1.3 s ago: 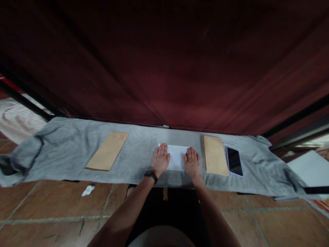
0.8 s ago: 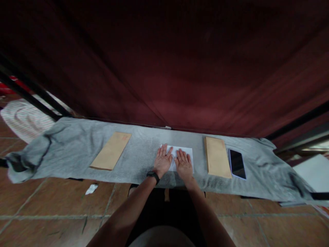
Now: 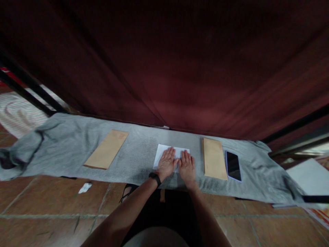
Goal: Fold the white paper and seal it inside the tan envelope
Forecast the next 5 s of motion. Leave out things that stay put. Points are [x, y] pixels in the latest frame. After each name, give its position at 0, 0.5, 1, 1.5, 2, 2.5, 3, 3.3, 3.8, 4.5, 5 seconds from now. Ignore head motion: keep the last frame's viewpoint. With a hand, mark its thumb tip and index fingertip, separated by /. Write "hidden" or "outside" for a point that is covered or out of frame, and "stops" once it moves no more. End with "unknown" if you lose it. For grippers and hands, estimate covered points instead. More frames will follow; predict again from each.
left hand: [177, 160]/[175, 151] [166, 157]/[163, 148] [170, 164]/[172, 156] [171, 165]/[172, 156] [172, 164]/[176, 156] [174, 157]/[176, 148] [175, 157]/[175, 148] [171, 165]/[172, 155] [166, 161]/[165, 151] [172, 180]/[173, 167] [166, 178]/[165, 164]
right hand: [180, 161]/[182, 152] [180, 161]/[183, 152] [174, 158]/[176, 151] [175, 159]/[175, 151] [175, 173]/[173, 165] [174, 177]/[171, 170] [174, 178]/[172, 170] [174, 166]/[173, 157] [179, 164]/[182, 155] [175, 177]/[177, 166] [184, 180]/[187, 168]

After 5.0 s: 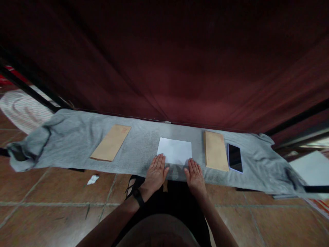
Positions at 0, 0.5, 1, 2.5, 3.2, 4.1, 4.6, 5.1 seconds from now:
folded white paper: [175, 151] [174, 151] [175, 151] [175, 151] [175, 151] [172, 160] [172, 155] [172, 152]
left hand: [168, 169]/[167, 156] [174, 153]/[176, 145] [173, 150]/[172, 142] [161, 151]/[158, 143] [168, 163]/[166, 152] [163, 167]/[168, 162] [162, 155]/[161, 160] [162, 151]/[160, 152]
right hand: [185, 171]/[188, 160] [175, 149]/[176, 143] [179, 149]/[182, 142] [184, 161]/[190, 153] [189, 152]/[188, 156] [183, 176]/[176, 170] [184, 158]/[182, 156] [183, 153]/[185, 149]

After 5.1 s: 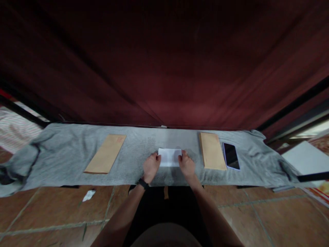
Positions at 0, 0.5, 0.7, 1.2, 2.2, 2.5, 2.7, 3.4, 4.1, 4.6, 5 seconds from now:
left hand: [159, 157]/[158, 159] [160, 156]/[157, 157] [160, 155]/[157, 155] [172, 161]/[169, 152] [163, 159]/[159, 151] [181, 165]/[181, 156] [179, 163]/[178, 154] [169, 162]/[163, 151] [170, 163]/[163, 151] [182, 168]/[183, 158] [184, 164]/[183, 155]
right hand: [181, 157]/[182, 153] [173, 159]/[172, 152] [169, 163]/[171, 153] [174, 162]/[173, 153] [175, 170]/[177, 160] [179, 172]/[177, 161] [178, 171]/[178, 162] [173, 171]/[171, 161] [178, 157]/[178, 148] [183, 174]/[180, 166] [182, 174]/[179, 166]

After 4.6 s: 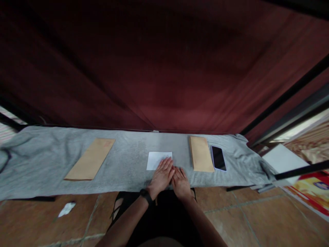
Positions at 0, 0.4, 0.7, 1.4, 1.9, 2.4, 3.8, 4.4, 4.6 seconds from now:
left hand: [172, 171]/[173, 162] [174, 168]/[173, 159] [169, 163]/[170, 155] [154, 165]/[152, 155] [160, 177]/[158, 166] [162, 172]/[162, 164] [152, 167]/[153, 171] [152, 169]/[153, 172] [156, 166]/[155, 165]
right hand: [173, 178]/[170, 170] [172, 178]/[169, 170] [172, 177]/[170, 169] [172, 176]/[169, 168] [174, 176]/[171, 168] [171, 163]/[167, 163] [160, 172]/[159, 163] [171, 170]/[172, 161] [171, 170]/[173, 161]

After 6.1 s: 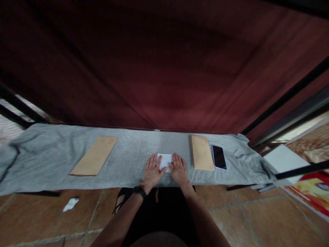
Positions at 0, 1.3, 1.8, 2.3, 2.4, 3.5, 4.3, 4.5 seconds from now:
left hand: [165, 168]/[160, 157] [158, 170]/[158, 160] [164, 175]/[166, 166] [164, 167]/[163, 158] [163, 166]/[161, 157] [167, 176]/[164, 164] [163, 168]/[161, 157] [160, 166]/[158, 156]
right hand: [171, 164]/[173, 156] [172, 180]/[174, 169] [166, 172]/[166, 163] [167, 167]/[167, 158] [168, 166]/[169, 158] [174, 168]/[176, 159] [167, 176]/[168, 165] [170, 176]/[172, 165]

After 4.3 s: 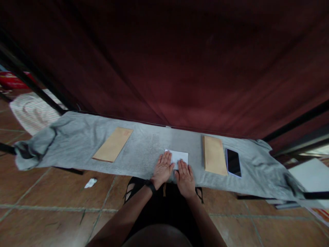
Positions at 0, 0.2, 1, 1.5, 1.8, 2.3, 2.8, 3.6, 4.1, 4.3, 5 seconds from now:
left hand: [173, 165]/[172, 153] [170, 162]/[169, 152] [171, 166]/[170, 156] [172, 176]/[175, 166] [172, 178]/[173, 166] [170, 174]/[171, 164] [175, 163]/[174, 153] [167, 165]/[165, 154] [166, 163]/[168, 159] [164, 163]/[167, 161] [168, 158]/[168, 154]
right hand: [177, 172]/[178, 162] [179, 173]/[182, 163] [183, 176]/[186, 165] [175, 176]/[175, 165] [181, 170]/[182, 161] [183, 164]/[185, 155] [184, 166]/[187, 157] [184, 169]/[188, 160] [188, 161]/[187, 159] [188, 163]/[186, 162] [189, 159]/[188, 157]

